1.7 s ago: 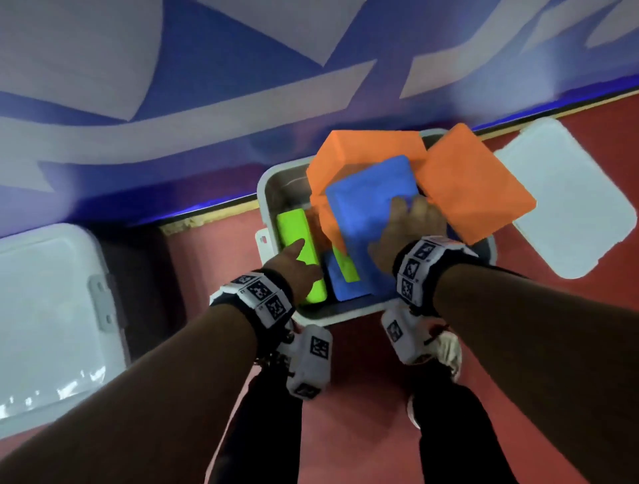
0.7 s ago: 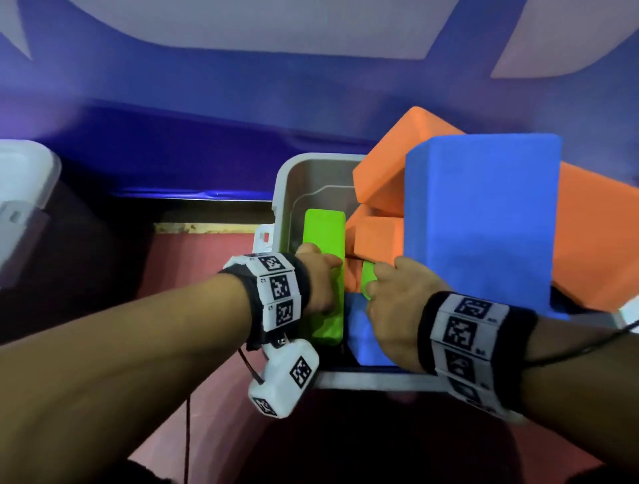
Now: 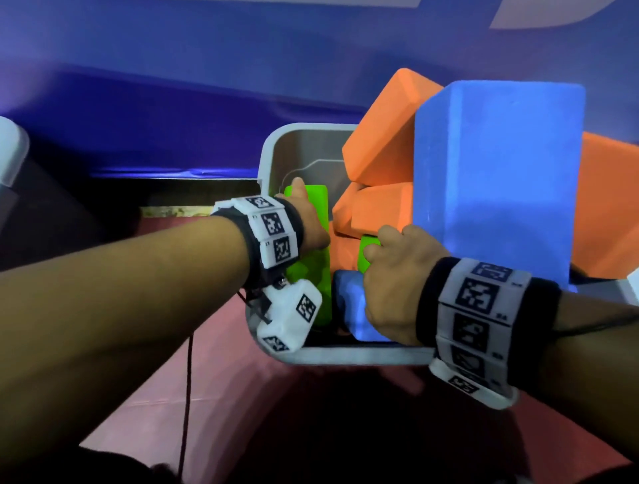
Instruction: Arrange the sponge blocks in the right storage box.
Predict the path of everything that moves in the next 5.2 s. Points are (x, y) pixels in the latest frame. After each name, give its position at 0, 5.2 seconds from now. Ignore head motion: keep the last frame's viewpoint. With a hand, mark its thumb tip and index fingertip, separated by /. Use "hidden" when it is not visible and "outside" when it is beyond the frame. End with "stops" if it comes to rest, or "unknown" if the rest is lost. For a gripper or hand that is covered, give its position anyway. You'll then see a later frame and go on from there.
green sponge block: (312, 245) (141, 47)
orange sponge block: (344, 245) (314, 273)
left hand: (320, 236)/(289, 183) (140, 72)/outside
right hand: (360, 290)/(371, 288) (329, 263)/(321, 237)

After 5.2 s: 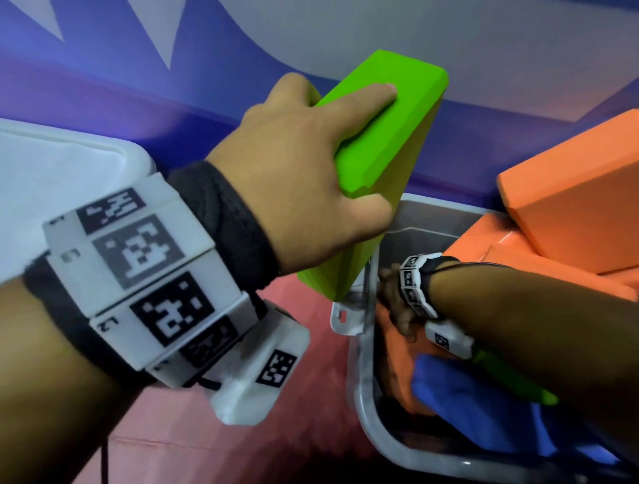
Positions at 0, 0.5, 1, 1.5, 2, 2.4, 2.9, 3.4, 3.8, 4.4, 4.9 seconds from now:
green sponge block: (377, 165) (368, 172) (375, 171) (465, 218) (463, 247) (426, 263) (441, 249) (464, 218) (445, 257) (374, 269) (432, 248)
green sponge block: (514, 379) (514, 379) (514, 379) (514, 379) (514, 379) (502, 363) (494, 360) (546, 377) (571, 368) (530, 337) (511, 351)
blue sponge block: (479, 404) (479, 404) (479, 404) (479, 404) (479, 404) (479, 404) (479, 404) (479, 404) (479, 404) (479, 404) (471, 427)
orange sponge block: (404, 354) (422, 246) (398, 265) hidden hidden hidden hidden hidden hidden hidden (456, 258)
left hand: (391, 198)/(387, 84) (401, 200)/(400, 82) (421, 222)/(425, 100) (516, 265)/(569, 129) (524, 295)/(567, 199) (440, 289)/(474, 219) (449, 281)/(485, 203) (473, 232)/(504, 162) (462, 292)/(487, 233) (459, 248)/(414, 244) (473, 298)/(430, 267)
right hand: (421, 348)/(404, 309) (438, 255)/(449, 200) (406, 278)/(412, 218) (470, 289)/(466, 289) (508, 299)/(495, 297) (479, 353)/(485, 326) (486, 344)/(484, 309) (554, 384)/(532, 314) (579, 385)/(561, 314) (529, 354)/(525, 273) (493, 401)/(524, 407)

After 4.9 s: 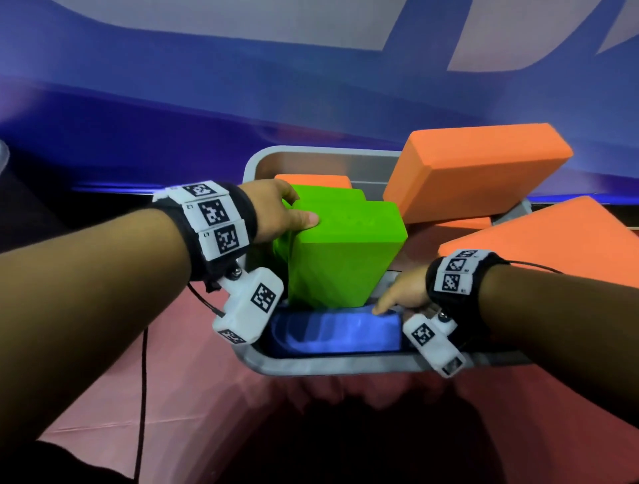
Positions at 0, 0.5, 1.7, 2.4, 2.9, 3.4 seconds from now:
green sponge block: (324, 196) (327, 190) (329, 226) stops
green sponge block: (344, 251) (339, 243) (319, 263) (330, 267) (350, 271) (350, 271)
blue sponge block: (337, 331) (334, 321) (341, 314) (329, 318) (340, 318) (340, 318)
orange sponge block: (477, 172) (477, 172) (477, 172) (477, 172) (478, 165) (446, 183)
left hand: (321, 217)/(295, 201) (316, 263)/(296, 199) (294, 249)/(299, 229) (295, 308)/(294, 286) (339, 266)/(329, 257) (385, 244)/(374, 192)
right hand: (374, 313)/(397, 311) (376, 327)/(390, 314) (331, 318)/(340, 244) (345, 302)/(363, 260) (389, 218)/(393, 197) (472, 185)/(452, 139)

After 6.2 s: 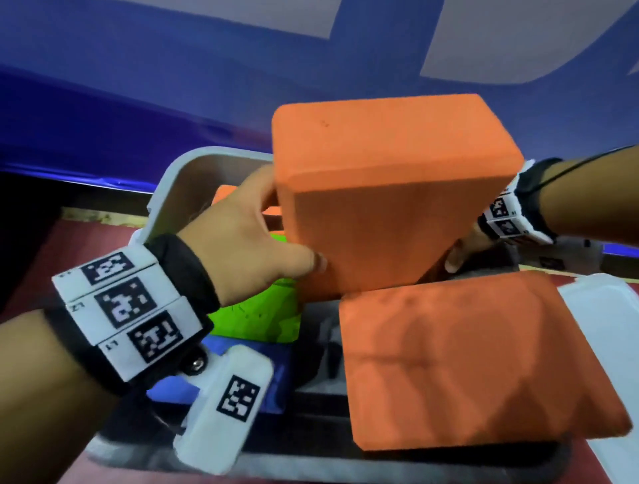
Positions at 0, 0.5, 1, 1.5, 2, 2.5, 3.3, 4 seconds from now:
blue sponge block: (370, 403) (370, 403) (370, 403) (370, 403) (370, 403) (370, 403) (439, 368) (425, 363)
orange sponge block: (389, 190) (381, 248) (362, 274) (381, 355) stops
orange sponge block: (474, 359) (474, 359) (474, 359) (477, 360) (386, 336) (376, 339) (374, 354) (358, 324)
orange sponge block: hidden (405, 185) (349, 220) (356, 220) stops
left hand: (325, 268)/(323, 199) (332, 286)/(327, 229) (328, 274)/(329, 228) (402, 342)/(402, 269) (357, 413)/(351, 373) (337, 324)/(346, 261) (354, 373)/(354, 353) (357, 367)/(352, 314)

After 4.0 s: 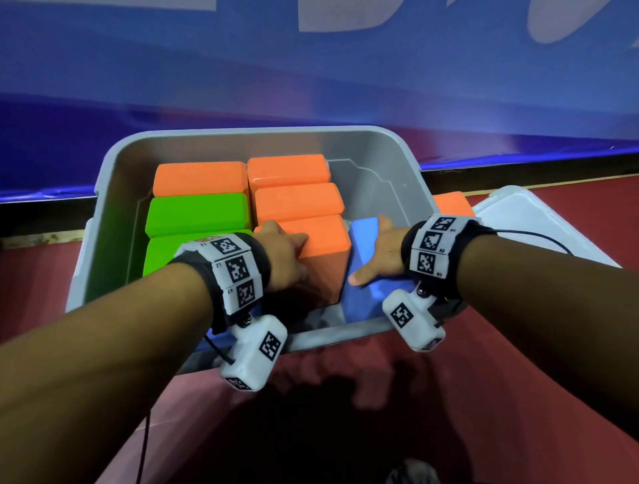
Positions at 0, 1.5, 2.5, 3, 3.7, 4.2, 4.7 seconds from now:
blue sponge block: hidden hidden outside outside outside outside (436, 94)
blue sponge block: (371, 269) (336, 252) (322, 288) (330, 287) (341, 287) stops
orange sponge block: (312, 254) hidden (329, 239) stops
left hand: (313, 276)/(302, 243) (287, 229)/(281, 251) (303, 281)/(302, 269) (457, 325)/(464, 305) outside (595, 470)/(544, 342) (326, 292)/(310, 223)
right hand: (349, 278)/(384, 242) (444, 273)/(365, 213) (321, 263)/(347, 243) (460, 274)/(461, 241) outside outside (459, 67)/outside

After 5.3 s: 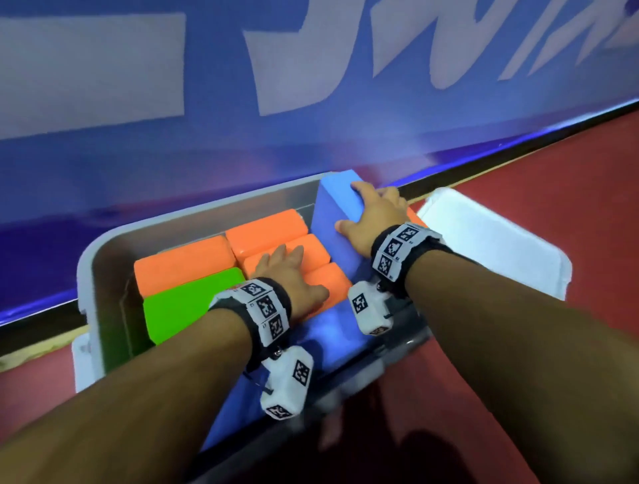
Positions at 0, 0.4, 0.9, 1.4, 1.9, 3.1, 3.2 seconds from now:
blue sponge block: (341, 220) (326, 227) (331, 236) stops
orange sponge block: (415, 217) (415, 217) (415, 217) (414, 240) (412, 240) (483, 208) (476, 237)
left hand: (325, 290)/(298, 244) (334, 319)/(311, 253) (336, 306)/(327, 246) (357, 302)/(362, 244) (358, 298)/(359, 245) (355, 298)/(334, 259) (347, 299)/(332, 254)
right hand: (340, 221)/(357, 183) (322, 237)/(334, 209) (424, 183)/(416, 183) (439, 254)/(450, 257) (432, 266)/(455, 262) (484, 130)/(475, 116) (447, 173)/(443, 150)

